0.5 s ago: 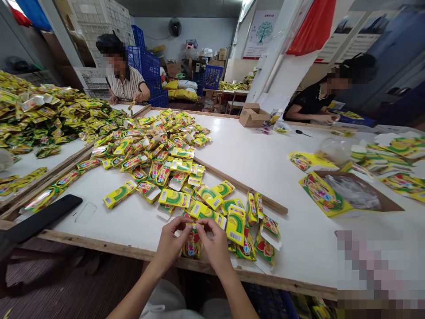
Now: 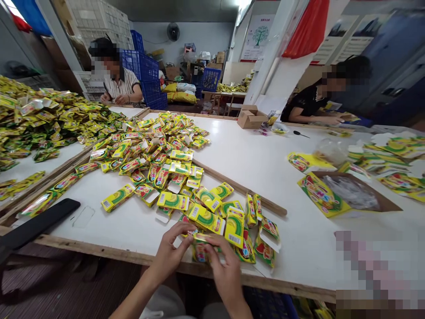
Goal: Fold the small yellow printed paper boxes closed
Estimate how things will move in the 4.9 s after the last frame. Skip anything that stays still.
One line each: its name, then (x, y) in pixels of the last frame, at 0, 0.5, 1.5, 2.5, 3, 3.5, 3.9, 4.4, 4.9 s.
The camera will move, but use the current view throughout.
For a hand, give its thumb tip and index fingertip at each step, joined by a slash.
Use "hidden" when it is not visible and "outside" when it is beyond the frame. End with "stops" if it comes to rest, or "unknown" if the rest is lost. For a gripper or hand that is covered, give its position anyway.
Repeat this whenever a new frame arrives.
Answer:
small yellow printed paper box: (206, 219) (203, 230) (184, 253) (184, 252) (213, 258) hidden hidden hidden hidden
small yellow printed paper box: (173, 201) (173, 201) (173, 201) (173, 201) (173, 201) (182, 199) (197, 244) (193, 245) (192, 246)
left hand: (191, 234)/(196, 229) (207, 221)/(211, 216) (188, 236)/(189, 229) (189, 230)/(192, 228) (185, 232)/(188, 219) (179, 207)/(179, 198) (193, 235)/(193, 222) (191, 238)/(195, 230) (189, 237)/(194, 228)
right hand: (209, 245)/(206, 242) (319, 284)/(320, 277) (200, 230)/(193, 228) (197, 228)/(195, 229) (228, 245)/(223, 240) (282, 272)/(280, 264) (208, 238)/(209, 228) (204, 235)/(202, 226) (202, 235)/(200, 228)

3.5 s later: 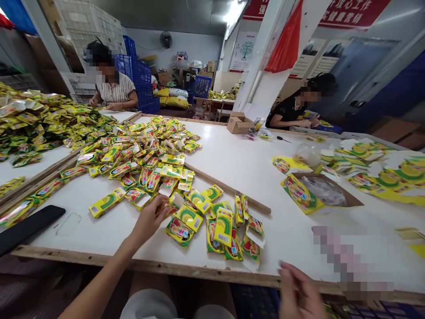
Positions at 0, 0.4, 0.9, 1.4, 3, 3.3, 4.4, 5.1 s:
small yellow printed paper box: (173, 201) (188, 245) (184, 246) (183, 246) hidden hidden hidden hidden
small yellow printed paper box: (179, 232) hidden hidden hidden (182, 232) (182, 237) (182, 248) (181, 245)
left hand: (170, 210)/(170, 201) (183, 236)/(184, 223) (182, 239)/(186, 231) (180, 238)/(184, 229) (175, 241)/(183, 222) (174, 245)/(179, 222) (181, 237)/(186, 234) (183, 231)/(184, 230)
right hand: (264, 264)/(263, 258) (198, 238)/(199, 228) (194, 236)/(192, 227) (192, 235)/(190, 229) unknown

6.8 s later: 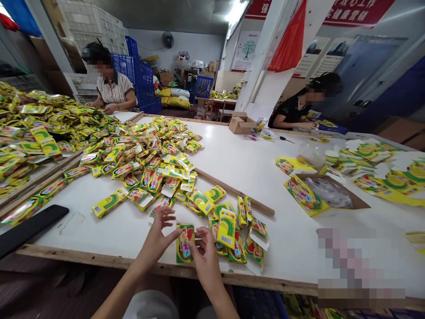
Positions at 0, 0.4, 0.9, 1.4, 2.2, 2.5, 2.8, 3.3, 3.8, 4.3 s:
small yellow printed paper box: (185, 243) (186, 248) (186, 247) (186, 247) (371, 299) hidden hidden hidden hidden hidden
small yellow printed paper box: (226, 228) (226, 228) (226, 228) (226, 228) (226, 228) (227, 228) (212, 236) (183, 248) stops
left hand: (181, 228)/(173, 214) (185, 238)/(189, 230) (184, 235)/(188, 231) (187, 230)/(188, 230) (189, 239)/(192, 236) (186, 241)/(189, 238) (191, 238)/(189, 223) (183, 235)/(185, 232) (181, 230)/(181, 218) (185, 229)/(186, 229)
right hand: (191, 240)/(194, 231) (194, 239)/(191, 229) (193, 234)/(189, 232) (193, 230)/(192, 230) (348, 283)/(352, 280) (223, 234)/(230, 226) (214, 239)/(214, 230) (194, 234)/(193, 227) (192, 231)/(190, 226) (190, 229)/(188, 229)

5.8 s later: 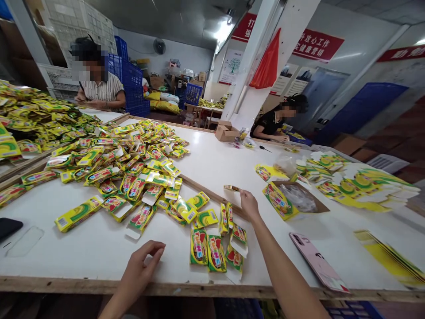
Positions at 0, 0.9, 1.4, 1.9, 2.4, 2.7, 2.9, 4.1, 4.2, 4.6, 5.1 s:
small yellow printed paper box: (232, 189) (164, 254) (160, 261) (158, 262) (186, 262) (314, 316) hidden hidden hidden hidden hidden
small yellow printed paper box: (239, 237) (239, 237) (239, 237) (239, 237) (239, 237) (239, 237) (239, 237) (174, 253) (171, 260) (173, 263) (172, 265)
left hand: (164, 250)/(167, 246) (166, 249)/(163, 234) (161, 246)/(163, 238) (162, 243)/(164, 241) (157, 254)/(159, 238) (163, 253)/(166, 248) (159, 253)/(163, 248) (169, 252)/(171, 239) (168, 252)/(166, 235) (172, 245)/(178, 245) (173, 247)/(177, 246)
right hand: (240, 188)/(237, 191) (180, 238)/(180, 231) (173, 241)/(172, 234) (169, 242)/(168, 242) (205, 259)/(203, 253) (291, 288)/(287, 277) (238, 261)/(236, 250) (181, 256)/(185, 242) (179, 253)/(182, 242) (183, 246)/(179, 244) (182, 247)/(180, 245)

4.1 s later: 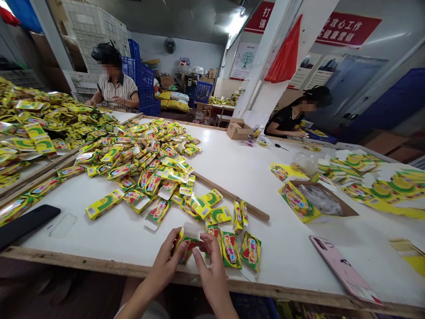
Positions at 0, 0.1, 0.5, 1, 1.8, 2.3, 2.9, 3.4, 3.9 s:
small yellow printed paper box: (191, 245) (188, 251) (190, 254) (189, 255) (190, 253) (190, 250) (191, 249) outside hidden
small yellow printed paper box: (214, 237) (214, 237) (214, 237) (214, 237) (214, 237) (214, 237) (214, 237) (215, 241) (204, 251)
left hand: (186, 244)/(187, 232) (185, 244)/(182, 229) (188, 237)/(193, 238) (190, 239)/(193, 239) (190, 235)/(191, 237) (191, 235)/(193, 236) (192, 248)/(189, 232) (208, 246)/(207, 230) (196, 253)/(199, 229)
right hand: (197, 248)/(201, 236) (195, 246)/(197, 236) (198, 240)/(195, 237) (198, 240)/(195, 238) (197, 240)/(195, 238) (198, 241)/(196, 236) (194, 245)/(192, 237) (293, 272)/(293, 265) (208, 237)/(207, 237)

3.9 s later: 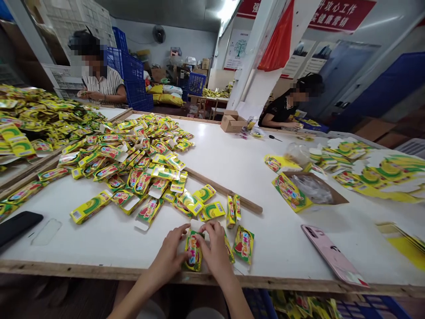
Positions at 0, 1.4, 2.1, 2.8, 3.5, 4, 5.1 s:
small yellow printed paper box: (193, 250) (175, 253) (184, 253) hidden hidden hidden hidden
small yellow printed paper box: (228, 248) (228, 248) (228, 248) (205, 242) (198, 241) (181, 251) (180, 253)
left hand: (188, 250)/(191, 226) (177, 234)/(179, 234) (184, 250)/(181, 231) (186, 250)/(189, 239) (182, 239)/(176, 225) (181, 244)/(183, 234) (182, 233)/(184, 234)
right hand: (199, 233)/(199, 233) (182, 233)/(182, 234) (199, 248)/(195, 244) (203, 242)/(206, 227) (204, 234)/(202, 227) (192, 241)/(191, 229) (189, 232)/(187, 235)

